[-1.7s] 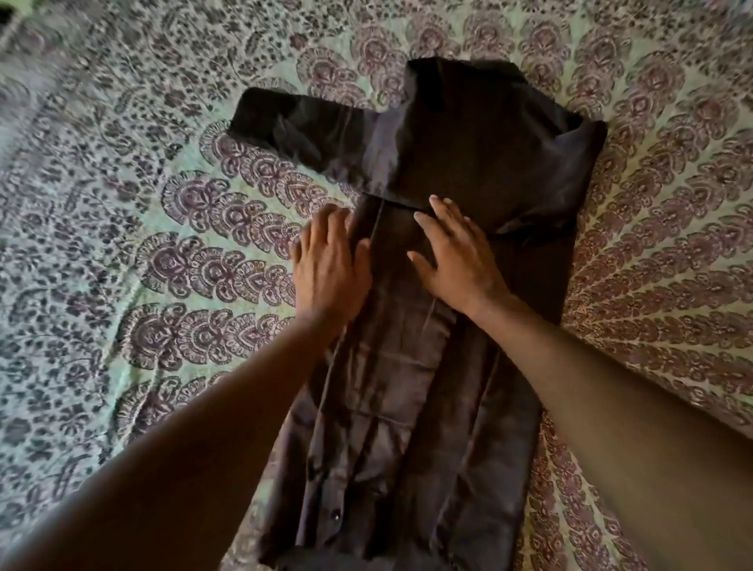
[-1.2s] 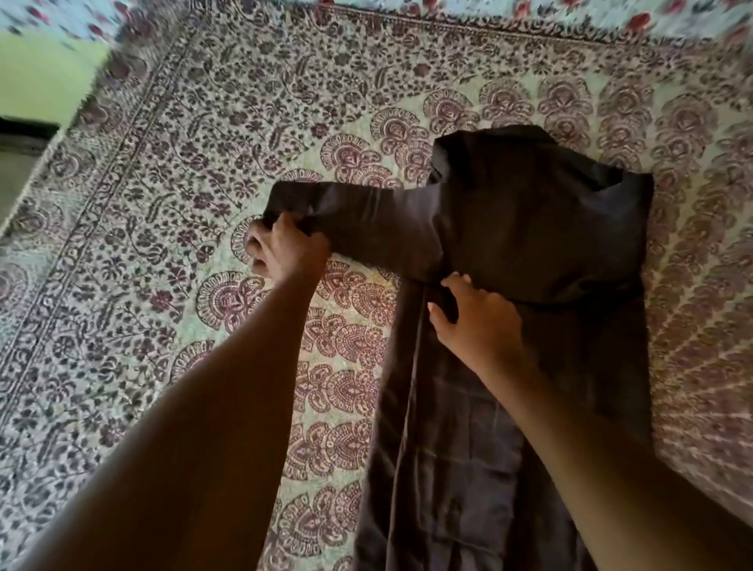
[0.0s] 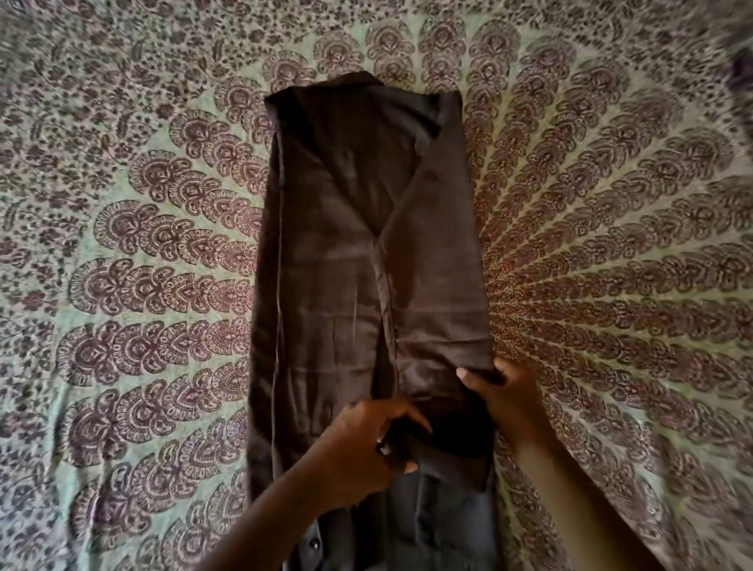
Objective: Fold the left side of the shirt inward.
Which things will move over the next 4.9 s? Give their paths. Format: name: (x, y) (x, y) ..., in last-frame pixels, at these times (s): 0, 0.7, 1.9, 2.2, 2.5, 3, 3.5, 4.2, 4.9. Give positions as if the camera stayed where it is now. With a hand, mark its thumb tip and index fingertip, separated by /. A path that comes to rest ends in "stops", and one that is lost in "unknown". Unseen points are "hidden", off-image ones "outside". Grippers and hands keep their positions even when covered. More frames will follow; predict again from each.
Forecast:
dark brown button-up shirt: (374, 324) (374, 334) (368, 323) (368, 294) (363, 260) (364, 245) stops
left hand: (413, 460)/(430, 427) (402, 340)/(404, 310) (382, 264)/(368, 242) (396, 248)/(378, 229) (393, 253)/(377, 232) stops
right hand: (454, 371)/(460, 372) (457, 457)/(470, 401) (445, 412)/(472, 414) (435, 215)/(462, 199) (414, 118)/(443, 110) (462, 122)/(460, 126) (426, 145)/(421, 130) (444, 83)/(461, 102) (427, 119)/(431, 119)

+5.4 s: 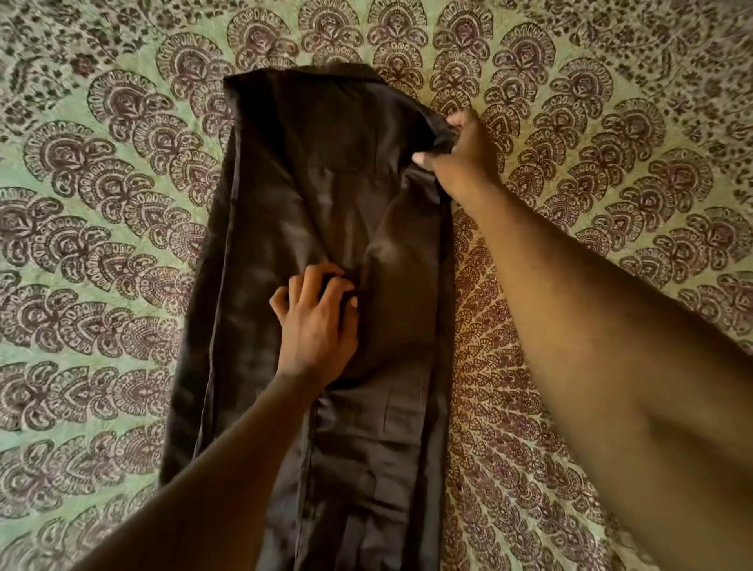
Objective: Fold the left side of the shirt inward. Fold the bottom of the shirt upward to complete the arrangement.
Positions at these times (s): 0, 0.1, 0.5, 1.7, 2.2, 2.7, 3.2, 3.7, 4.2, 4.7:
dark brown button-up shirt: (324, 318) (325, 317) (325, 311) (325, 342) (320, 385) (318, 408) (307, 450) (314, 433) (301, 374) (324, 322)
left hand: (350, 302)/(347, 289) (345, 294)/(346, 281) (351, 273)/(344, 272) (347, 282)/(343, 287) (329, 352)/(344, 317) (325, 540)/(349, 426) outside/(260, 566) outside (182, 458)/(195, 434) (200, 354)/(203, 369)
right hand: (415, 157)/(448, 125) (415, 165)/(445, 123) (423, 126)/(446, 131) (377, 314)/(396, 266) (364, 425)/(383, 366) outside/(375, 512) outside outside (399, 465)/(418, 467) (413, 384)/(442, 363)

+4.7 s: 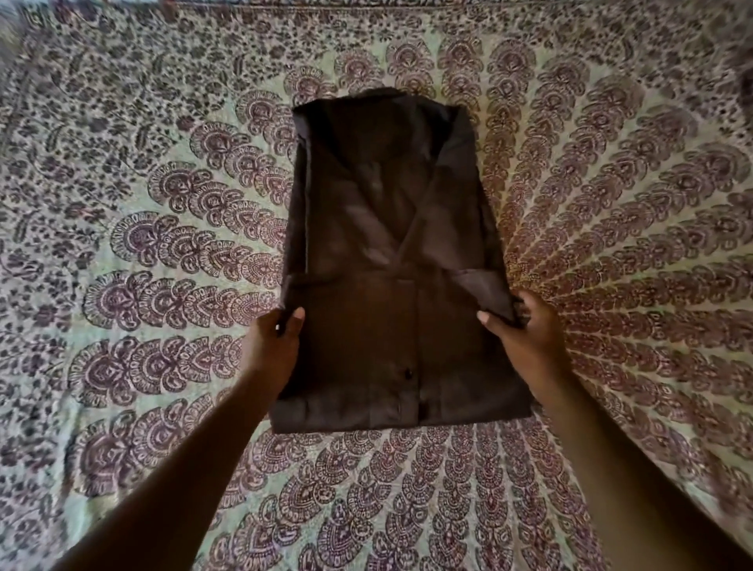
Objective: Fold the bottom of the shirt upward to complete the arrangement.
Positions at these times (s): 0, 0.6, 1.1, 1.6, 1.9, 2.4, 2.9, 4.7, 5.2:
dark brown button-up shirt: (394, 271) (395, 260) (393, 256) (390, 217) (386, 169) (382, 159) (386, 166) (158, 399) outside
left hand: (299, 308)/(300, 325) (361, 340)/(348, 296) (348, 396)/(334, 339) (291, 337)/(297, 322) (286, 150)/(298, 140) (340, 122)/(330, 102) (358, 158)/(345, 120) (111, 396)/(180, 390) outside
right hand: (478, 313)/(499, 297) (379, 346)/(386, 303) (466, 376)/(479, 312) (483, 314)/(475, 291) (474, 137)/(467, 113) (431, 90)/(432, 63) (401, 133)/(425, 104) (19, 441)/(15, 383) outside

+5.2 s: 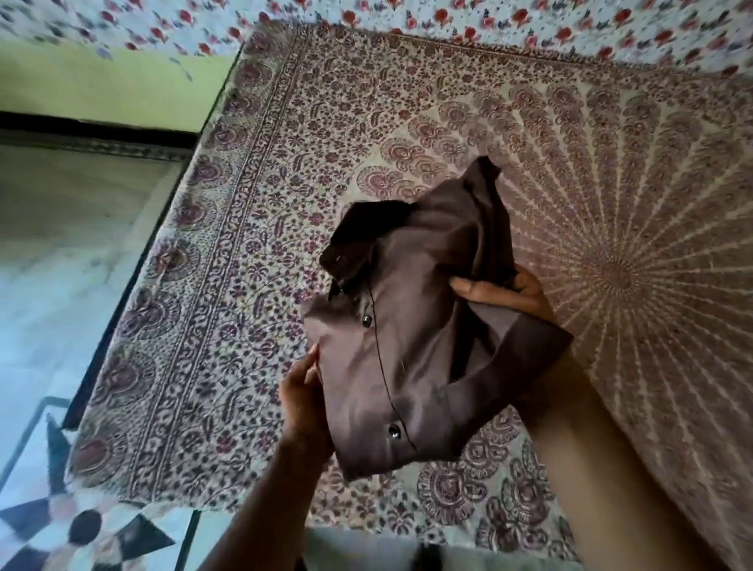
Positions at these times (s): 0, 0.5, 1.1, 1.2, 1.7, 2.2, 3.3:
dark brown button-up shirt: (424, 324) (199, 337) (216, 384) (213, 382) (213, 385) (223, 383) (215, 379)
left hand: (334, 340)/(357, 343) (84, 307)/(97, 306) (121, 429)/(98, 384) (112, 420)/(95, 385) (141, 354)/(137, 331) (188, 353)/(186, 314) (184, 375)/(169, 333)
right hand: (446, 289)/(452, 272) (270, 333)/(284, 294) (269, 464)/(317, 417) (272, 462)/(299, 436) (294, 366)/(314, 358) (307, 326)/(310, 323) (235, 370)/(265, 323)

